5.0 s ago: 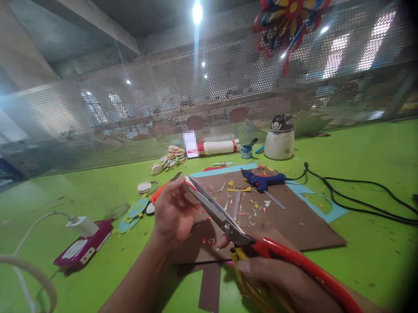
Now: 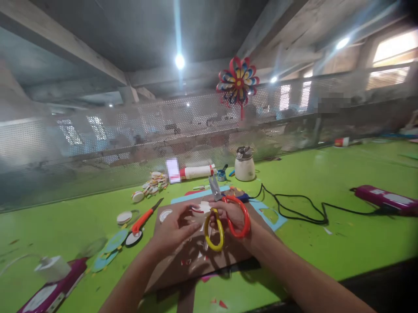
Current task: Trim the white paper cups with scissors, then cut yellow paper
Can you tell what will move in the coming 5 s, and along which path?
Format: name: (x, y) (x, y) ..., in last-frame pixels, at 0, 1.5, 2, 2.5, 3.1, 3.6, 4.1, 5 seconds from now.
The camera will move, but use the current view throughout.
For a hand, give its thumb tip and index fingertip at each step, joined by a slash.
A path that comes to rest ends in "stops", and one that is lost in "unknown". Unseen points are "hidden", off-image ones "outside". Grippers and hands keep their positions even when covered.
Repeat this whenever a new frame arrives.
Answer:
scissors with red and yellow handles: (221, 205) (202, 222) (206, 222) (207, 221) stops
small white paper cup with red trim: (204, 208) (161, 198) (163, 199) (165, 202) stops
left hand: (200, 224)/(201, 209) (160, 198)/(161, 198) (161, 198)/(165, 199) stops
right hand: (208, 198)/(203, 201) (213, 230)/(201, 213) (217, 230)/(203, 213) (220, 227)/(205, 212) (220, 226)/(206, 214) (220, 223)/(206, 214) (221, 225)/(207, 218) (221, 225)/(208, 219)

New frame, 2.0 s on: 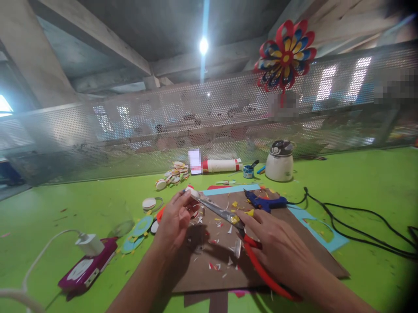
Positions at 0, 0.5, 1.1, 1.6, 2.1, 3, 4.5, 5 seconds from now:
scissors with red and yellow handles: (240, 227) (242, 226) (244, 227) (246, 227) (246, 228) (246, 228) (255, 218) (255, 221)
small white paper cup with red trim: (192, 193) (195, 197) (196, 197) (196, 198) (195, 196) (196, 197) (196, 197) (207, 201)
left hand: (191, 192)/(193, 193) (193, 194)/(195, 194) (192, 192)/(195, 194) (191, 194)/(195, 195) (191, 194)/(194, 194) (194, 195)/(195, 195) (189, 192)/(194, 193) (202, 199)/(206, 191)
right hand: (256, 239)/(237, 215) (260, 237)/(240, 214) (259, 235)/(240, 216) (261, 232)/(242, 217) (260, 234)/(241, 222) (261, 235)/(243, 224) (252, 228)/(241, 216) (248, 224)/(241, 221)

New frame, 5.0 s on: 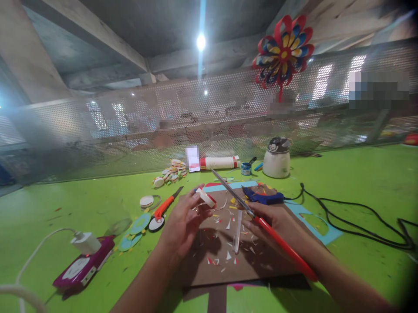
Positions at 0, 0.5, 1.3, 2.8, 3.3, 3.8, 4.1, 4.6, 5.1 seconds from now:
scissors with red and yellow handles: (253, 216) (252, 218) (247, 226) (258, 238) (260, 239) (260, 238) (263, 241) stops
small white paper cup with red trim: (206, 197) (197, 191) (191, 191) (195, 198) stops
left hand: (200, 195)/(204, 187) (195, 193)/(192, 182) (190, 192)/(187, 182) (194, 192)/(199, 181) (199, 202)/(199, 183) (197, 202)/(200, 187) (196, 204)/(200, 185) (193, 205)/(200, 184) (192, 210)/(198, 184)
right hand: (246, 219)/(239, 216) (244, 222)/(237, 214) (241, 231)/(240, 238) (250, 247)/(251, 252) (252, 245)/(247, 249) (257, 248)/(248, 249) (256, 252)/(245, 246) (253, 252)/(235, 226) (253, 255)/(232, 227)

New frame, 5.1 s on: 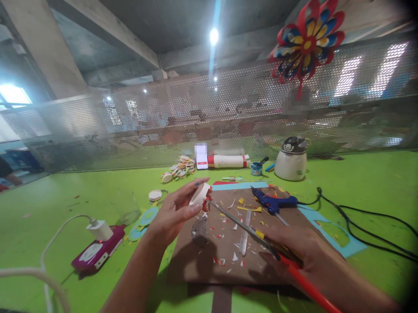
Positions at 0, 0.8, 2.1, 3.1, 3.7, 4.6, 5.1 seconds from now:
scissors with red and yellow handles: (274, 250) (274, 251) (271, 249) (271, 251) (272, 251) (270, 248) (271, 228)
small white paper cup with red trim: (201, 196) (200, 196) (202, 196) (202, 197) (202, 198) (200, 195) (196, 186)
left hand: (200, 208)/(207, 182) (200, 208)/(208, 182) (202, 208)/(208, 185) (202, 208)/(209, 185) (202, 209)/(210, 186) (202, 206)/(205, 185) (205, 199)/(198, 178)
right hand: (263, 261)/(241, 229) (262, 263)/(244, 240) (264, 260)/(245, 225) (263, 261)/(242, 230) (264, 262)/(243, 233) (261, 257)/(263, 263) (269, 235)/(254, 218)

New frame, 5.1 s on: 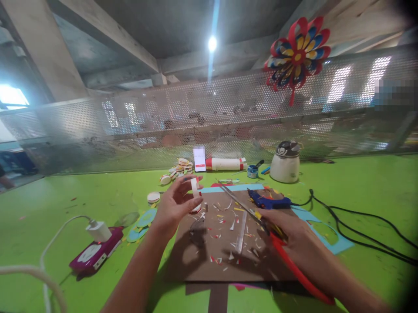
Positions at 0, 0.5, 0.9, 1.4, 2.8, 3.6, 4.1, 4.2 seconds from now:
scissors with red and yellow handles: (265, 226) (260, 230) (262, 229) (263, 245) (261, 245) stops
small white paper cup with red trim: (195, 187) (197, 186) (199, 185) (199, 188) (204, 194) stops
left hand: (203, 198)/(196, 179) (206, 195)/(197, 174) (204, 196)/(194, 174) (190, 189)/(201, 182) (199, 197)/(208, 187) stops
right hand: (263, 233)/(250, 218) (256, 241)/(244, 228) (254, 234)/(253, 235) (258, 262)/(248, 268) (266, 254)/(251, 257) (263, 257)/(262, 275) (259, 259)/(262, 277) (259, 259)/(259, 276)

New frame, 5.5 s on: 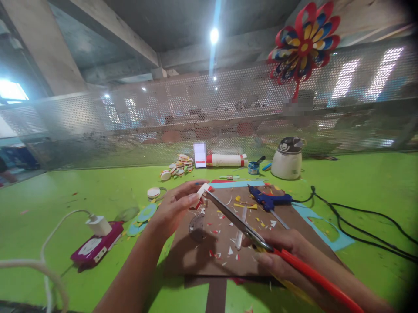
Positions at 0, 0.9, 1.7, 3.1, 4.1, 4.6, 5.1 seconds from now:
left hand: (197, 196)/(206, 185) (204, 198)/(204, 175) (207, 202)/(206, 178) (209, 198)/(205, 177) stops
right hand: (256, 255)/(255, 269) (248, 254)/(243, 243) (252, 251)/(242, 228) (263, 247)/(250, 231) (265, 250)/(249, 231) (264, 249)/(249, 229) (274, 248)/(252, 224)

